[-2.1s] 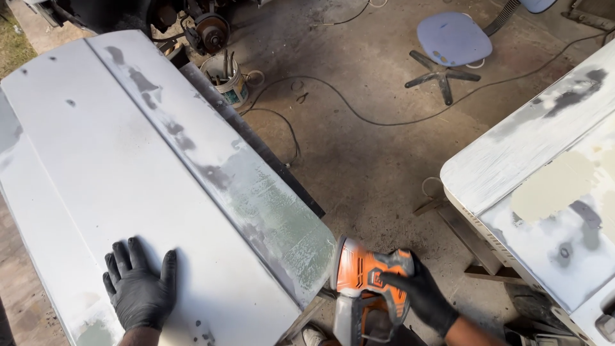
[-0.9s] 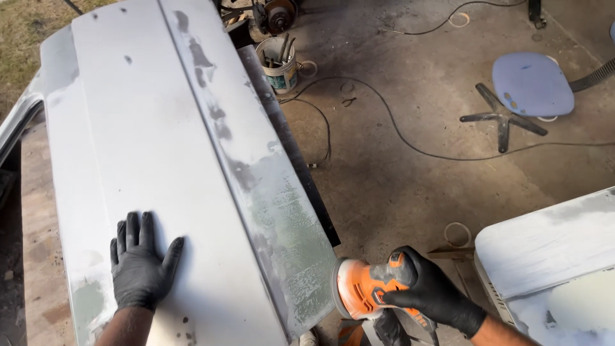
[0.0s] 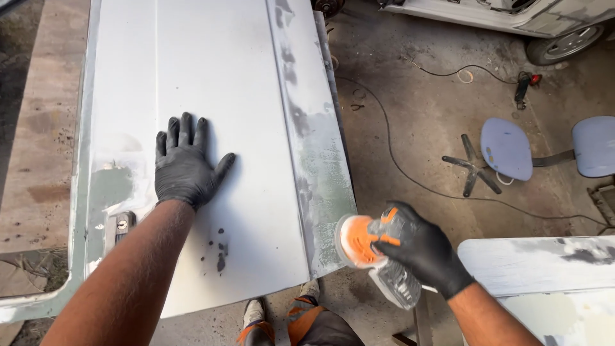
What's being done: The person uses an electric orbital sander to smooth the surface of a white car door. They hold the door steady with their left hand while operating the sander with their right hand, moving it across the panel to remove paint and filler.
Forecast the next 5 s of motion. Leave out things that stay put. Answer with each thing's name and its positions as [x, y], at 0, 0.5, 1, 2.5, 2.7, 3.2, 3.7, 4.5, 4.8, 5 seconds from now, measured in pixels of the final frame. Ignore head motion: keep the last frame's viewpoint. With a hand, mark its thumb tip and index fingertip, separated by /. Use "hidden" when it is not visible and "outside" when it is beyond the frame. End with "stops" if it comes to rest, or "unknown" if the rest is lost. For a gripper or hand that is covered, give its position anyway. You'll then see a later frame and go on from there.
orange and grey orbital sander: [377, 246] [365, 266] [369, 254] [352, 267] [365, 255] [354, 268] [376, 249] [355, 264] [354, 263] [373, 249]
right hand: [376, 247]/[387, 206] [365, 271]/[376, 232] [368, 254]/[377, 224] [353, 273]/[365, 247] [366, 261]/[378, 233] [354, 275]/[365, 250] [375, 251]/[392, 224] [360, 281]/[371, 232] [356, 280]/[365, 228] [371, 252]/[384, 226]

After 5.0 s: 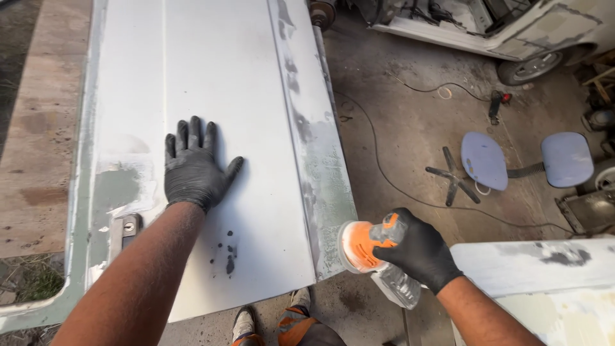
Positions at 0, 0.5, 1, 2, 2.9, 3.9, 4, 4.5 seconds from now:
orange and grey orbital sander: [377, 250] [368, 260] [370, 257] [374, 251] [386, 243] [383, 240] [380, 257] [376, 202]
right hand: [376, 252]/[387, 228] [365, 269]/[376, 234] [370, 262]/[378, 229] [374, 261]/[384, 224] [387, 246]/[398, 217] [384, 243]/[396, 207] [382, 267]/[391, 231] [375, 207]/[386, 175]

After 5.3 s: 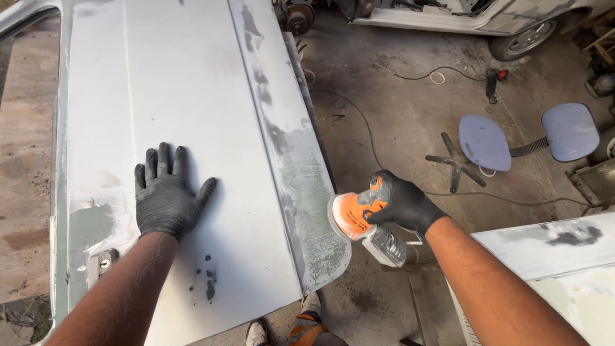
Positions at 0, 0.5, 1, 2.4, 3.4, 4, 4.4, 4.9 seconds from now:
orange and grey orbital sander: [366, 216] [376, 253] [370, 213] [361, 183] [377, 224] [349, 153] [374, 213] [370, 193]
right hand: [366, 225]/[371, 183] [380, 258]/[387, 226] [375, 223]/[374, 188] [365, 181]/[366, 156] [388, 243]/[380, 209] [351, 151]/[349, 121] [381, 219]/[379, 191] [375, 197]/[374, 171]

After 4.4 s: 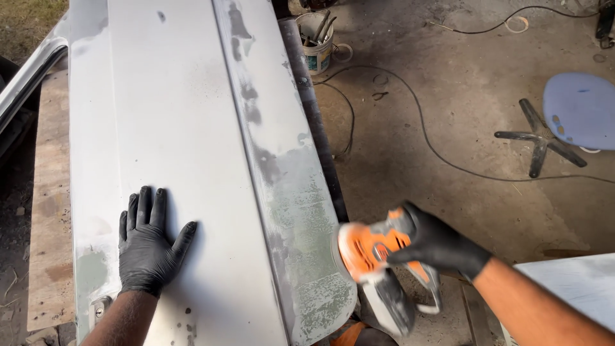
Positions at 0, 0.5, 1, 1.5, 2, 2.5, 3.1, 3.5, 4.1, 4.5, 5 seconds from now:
orange and grey orbital sander: [380, 254] [373, 229] [353, 200] [353, 239] [370, 274] [358, 246] [367, 276] [363, 288] [347, 313] [351, 304] [337, 327]
right hand: [386, 264]/[390, 223] [378, 237]/[382, 197] [356, 205]/[354, 167] [366, 252]/[362, 214] [378, 297]/[377, 240] [354, 255]/[360, 205] [368, 281]/[378, 245] [363, 300]/[370, 259] [346, 323]/[355, 280] [349, 306]/[363, 276] [338, 338]/[349, 293]

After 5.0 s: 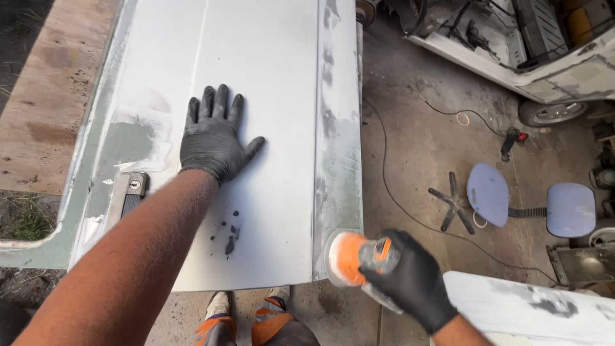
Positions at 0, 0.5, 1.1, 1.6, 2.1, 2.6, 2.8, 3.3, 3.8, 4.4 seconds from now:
orange and grey orbital sander: [363, 261] [357, 264] [354, 265] [355, 273] [366, 250] [361, 254] [360, 256] [363, 253] [363, 250] [357, 246]
right hand: [364, 269]/[380, 237] [358, 279]/[371, 250] [357, 281]/[370, 250] [358, 291]/[369, 262] [368, 255]/[382, 236] [364, 261]/[377, 240] [363, 264]/[377, 242] [362, 259]/[378, 240] [362, 257]/[379, 224] [359, 252]/[372, 229]

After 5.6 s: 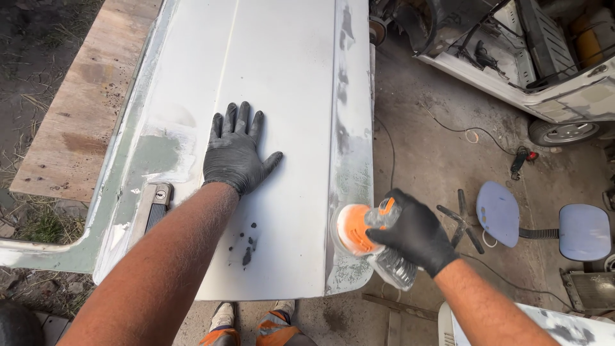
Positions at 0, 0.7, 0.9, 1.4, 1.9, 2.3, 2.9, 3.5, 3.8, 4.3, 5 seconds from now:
orange and grey orbital sander: [373, 235] [370, 202] [368, 186] [370, 182] [371, 174] [370, 161] [370, 195] [370, 175] [370, 167] [371, 199] [370, 167]
right hand: [368, 237]/[383, 205] [367, 201]/[380, 178] [364, 182]/[378, 160] [364, 179]/[378, 156] [363, 170]/[377, 148] [362, 159]/[374, 134] [368, 199]/[377, 170] [368, 177]/[376, 149] [365, 167]/[374, 140] [367, 205]/[378, 171] [367, 169]/[376, 142]

